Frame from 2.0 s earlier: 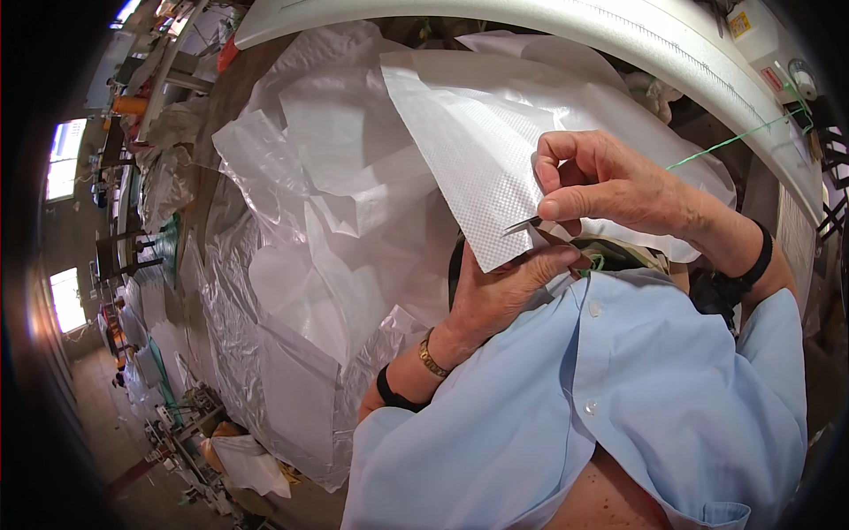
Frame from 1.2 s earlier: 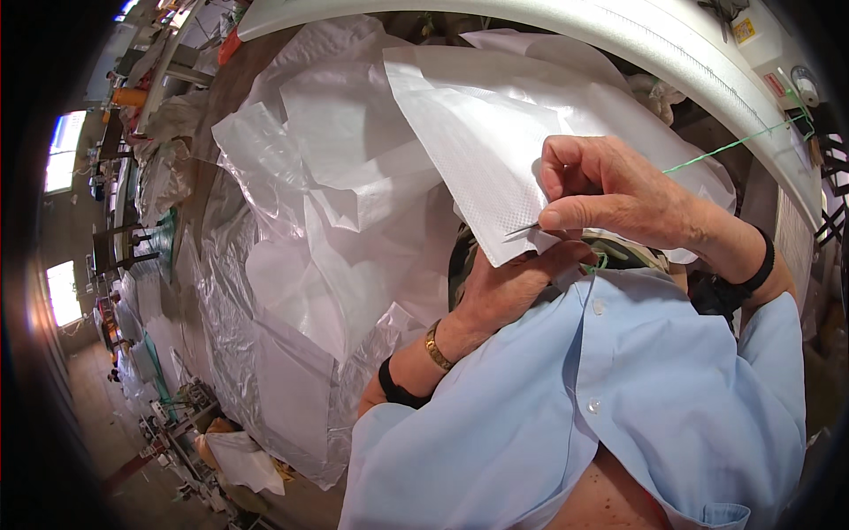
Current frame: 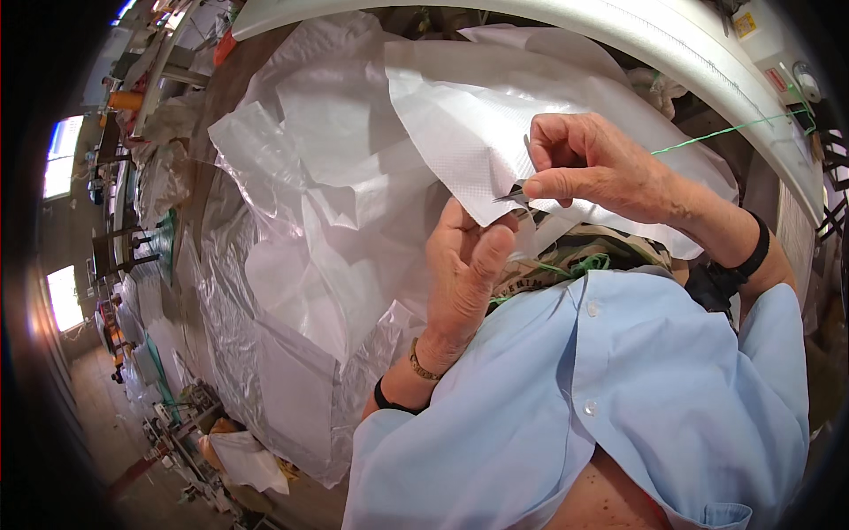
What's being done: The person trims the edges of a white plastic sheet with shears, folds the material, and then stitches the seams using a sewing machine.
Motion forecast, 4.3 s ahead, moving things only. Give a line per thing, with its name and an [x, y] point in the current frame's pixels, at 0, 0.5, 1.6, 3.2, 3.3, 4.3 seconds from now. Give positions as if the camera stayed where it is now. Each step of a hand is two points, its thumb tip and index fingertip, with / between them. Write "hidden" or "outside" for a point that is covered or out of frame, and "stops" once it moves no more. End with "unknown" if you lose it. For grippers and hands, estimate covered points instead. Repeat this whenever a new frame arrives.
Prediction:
metal thread snips on green cord: [523, 192] [524, 202] [529, 214] [538, 229] [537, 229] [576, 213]
large white woven plastic sheet: [504, 117] [503, 118] [506, 121] [508, 117] [509, 117] [511, 137]
left hand: [522, 241]/[504, 194] [510, 224]/[514, 200] [524, 230]/[525, 209] [541, 247]/[549, 221] [542, 247]/[549, 221] [531, 236]/[528, 237]
right hand: [524, 194]/[560, 180] [529, 204]/[563, 183] [531, 221]/[571, 184] [541, 235]/[568, 203] [541, 235]/[568, 203] [588, 213]/[617, 186]

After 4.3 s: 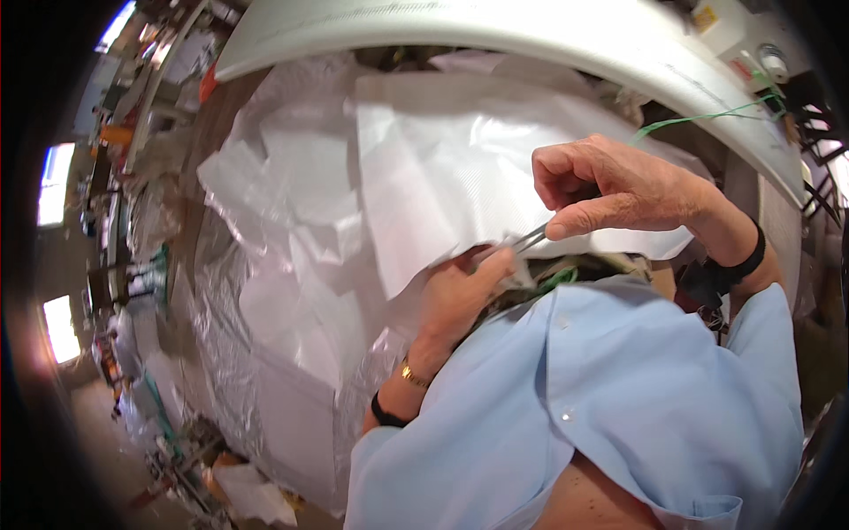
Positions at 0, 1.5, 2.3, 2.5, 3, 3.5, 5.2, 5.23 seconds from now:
metal thread snips on green cord: [539, 235] [693, 49] stops
large white woven plastic sheet: [478, 166] [559, 179] [625, 78] [636, 90] [595, 72] [587, 95] [416, 118] [411, 120]
left hand: [503, 258]/[502, 260] [485, 260]/[485, 243] [575, 110]/[561, 41] [658, 109]/[675, 31] outside outside [428, 372]/[428, 374] [424, 360]/[425, 363]
right hand: [547, 233]/[576, 204] [622, 253]/[618, 230] [720, 121]/[710, 146] [687, 107]/[695, 117] [808, 219]/[784, 100] [656, 261]/[707, 213] [578, 51]/[560, 63] [578, 50]/[558, 63]

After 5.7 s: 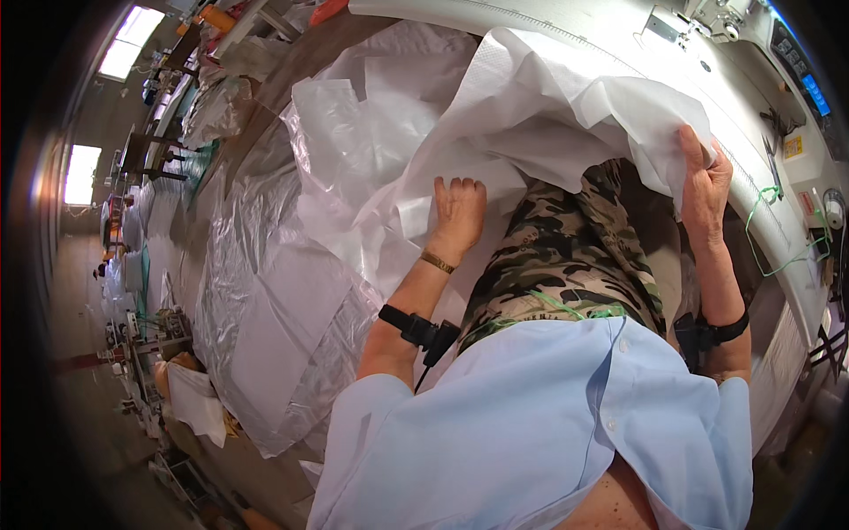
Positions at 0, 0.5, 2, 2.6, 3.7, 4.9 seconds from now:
large white woven plastic sheet: [517, 126] [495, 137] [543, 98] [544, 119] [719, 307] [686, 266]
left hand: [473, 207]/[478, 195] [474, 253]/[469, 249] [128, 177]/[130, 165] [112, 107]/[212, 24] [747, 243]/[768, 198] [686, 248]/[702, 242]
right hand: [684, 130]/[670, 122] [697, 116]/[680, 120] [819, 236]/[809, 214] outside [766, 242]/[769, 233] [755, 243]/[731, 237]

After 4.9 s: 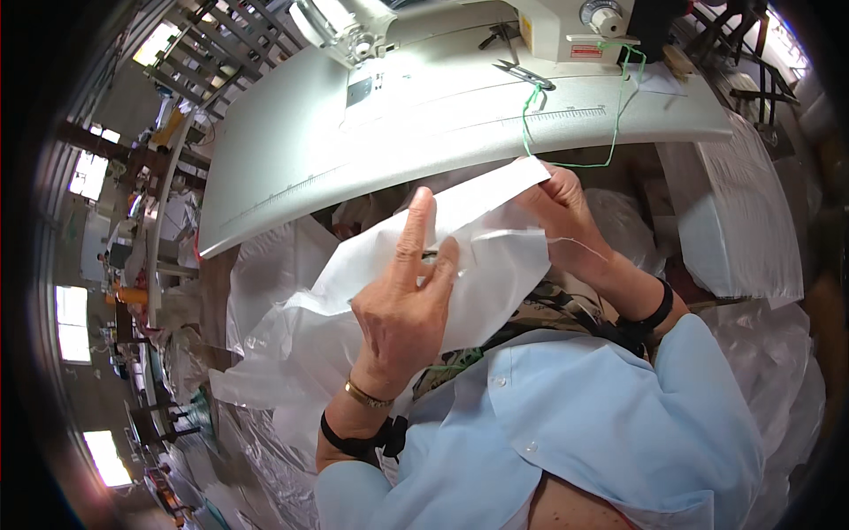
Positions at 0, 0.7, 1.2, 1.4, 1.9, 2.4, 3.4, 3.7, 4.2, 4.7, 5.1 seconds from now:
large white woven plastic sheet: [458, 278] [451, 282] [437, 290] [408, 288] [393, 323] [338, 344] [379, 321] [277, 377] [384, 283] [366, 298] [306, 325]
left hand: [443, 268]/[453, 249] [434, 232]/[426, 236] [441, 230]/[425, 228] [394, 236]/[371, 227] [366, 300]/[349, 281] [243, 375]/[224, 365] [340, 308]/[335, 308] [157, 422]/[125, 384] [319, 217]/[318, 167] [356, 177]/[343, 190] [104, 301]/[115, 284]
right hand: [511, 182]/[496, 201] [519, 197]/[500, 198] [502, 202]/[501, 193] [506, 175]/[504, 176] [591, 105]/[571, 105] [620, 69]/[606, 77] [669, 130]/[650, 117] [644, 135]/[681, 87] [489, 135]/[487, 135] [394, 176]/[382, 152] [358, 235]/[334, 190]

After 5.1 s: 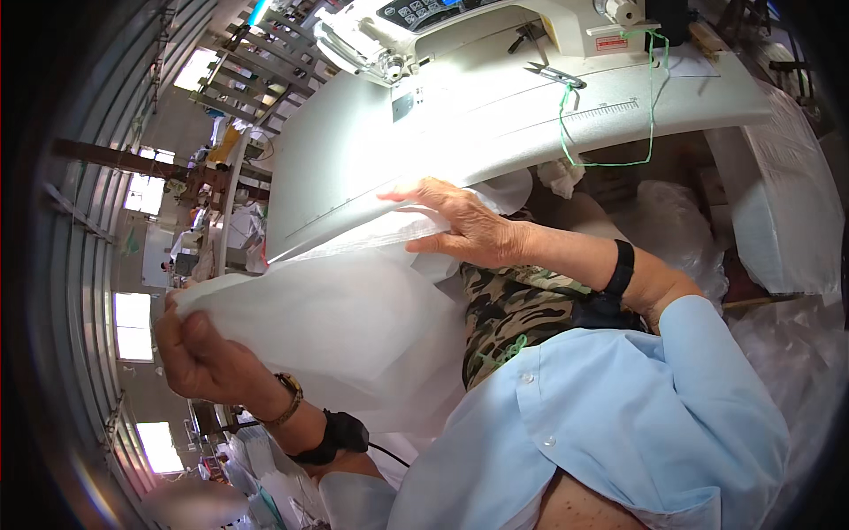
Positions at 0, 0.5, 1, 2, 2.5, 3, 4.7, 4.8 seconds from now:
large white woven plastic sheet: [358, 325] [353, 300] [458, 203] [419, 212] [442, 186] [435, 242] [420, 224] [419, 225]
left hand: [181, 309]/[190, 295] [57, 240]/[59, 222] [368, 39]/[362, 59] [311, 74]/[313, 96] [319, 99]/[329, 113] [328, 98]/[336, 117] [303, 117]/[319, 132] [303, 118]/[318, 133]
right hand: [407, 245]/[382, 207] [555, 316]/[569, 303] [612, 212]/[608, 192] [440, 201]/[444, 215] [494, 348]/[486, 326] [425, 213]/[417, 194] [435, 254]/[443, 254] [434, 257]/[444, 260]

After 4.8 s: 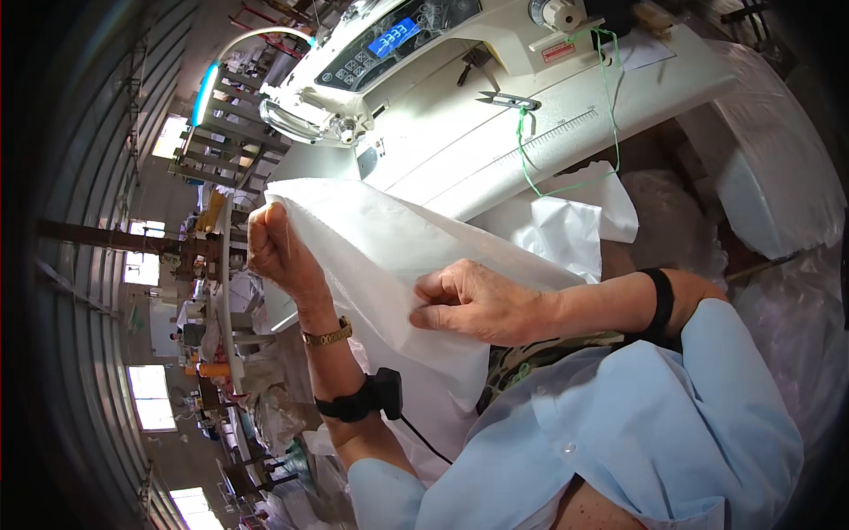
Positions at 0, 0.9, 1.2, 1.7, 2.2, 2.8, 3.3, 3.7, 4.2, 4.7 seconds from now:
large white woven plastic sheet: [398, 291] [411, 298] [456, 309] [473, 323] [474, 326] [480, 335] [464, 337] [443, 330] [446, 293] [454, 257]
left hand: [267, 207]/[286, 215] [293, 233]/[293, 240] [406, 212]/[393, 236] [450, 234]/[452, 247] [444, 236]/[451, 256] [445, 233]/[456, 257] [421, 239]/[421, 249] [379, 217]/[389, 235] [376, 170]/[378, 157] [393, 149]/[388, 159]
right hand: [416, 323]/[429, 319] [485, 193]/[495, 190] [514, 304]/[536, 310] [497, 272]/[491, 226] [457, 249]/[469, 252] [489, 257]/[456, 224] [457, 263]/[455, 245] [402, 235]/[424, 240] [421, 189]/[392, 155] [406, 156]/[410, 156]

